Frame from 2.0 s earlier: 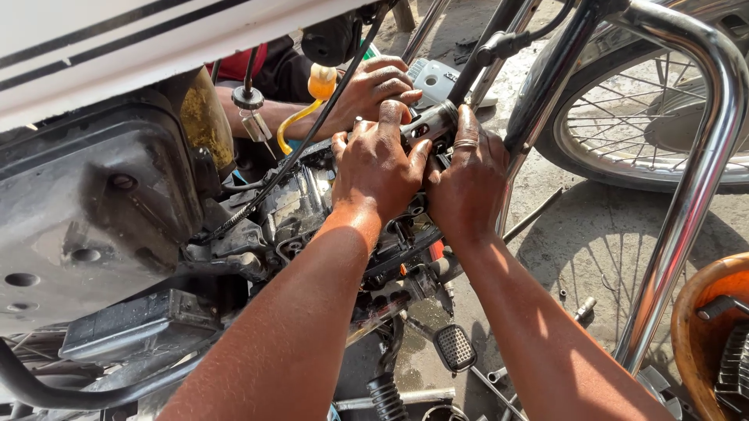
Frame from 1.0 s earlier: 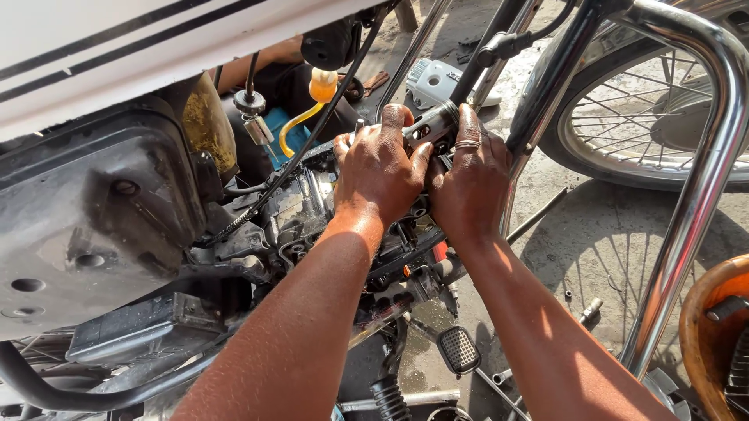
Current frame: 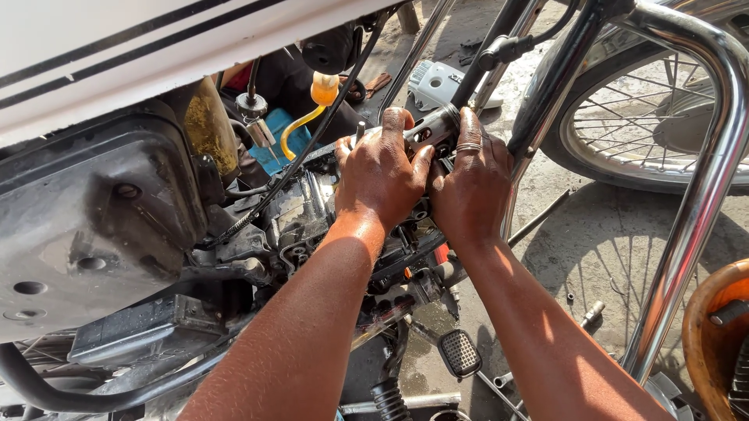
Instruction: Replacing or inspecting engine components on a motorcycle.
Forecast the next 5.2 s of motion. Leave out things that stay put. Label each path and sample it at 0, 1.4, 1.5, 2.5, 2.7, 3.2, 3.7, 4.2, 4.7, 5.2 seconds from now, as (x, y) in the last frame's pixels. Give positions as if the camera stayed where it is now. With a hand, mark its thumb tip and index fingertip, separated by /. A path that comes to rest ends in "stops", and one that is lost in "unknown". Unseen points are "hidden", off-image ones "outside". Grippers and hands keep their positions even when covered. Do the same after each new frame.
right hand: (431, 157)/(471, 110) (433, 159)/(473, 111) (433, 159)/(473, 114) (432, 162)/(471, 115) (432, 165)/(469, 114) (440, 171)/(471, 115) (433, 163)/(470, 114) stops

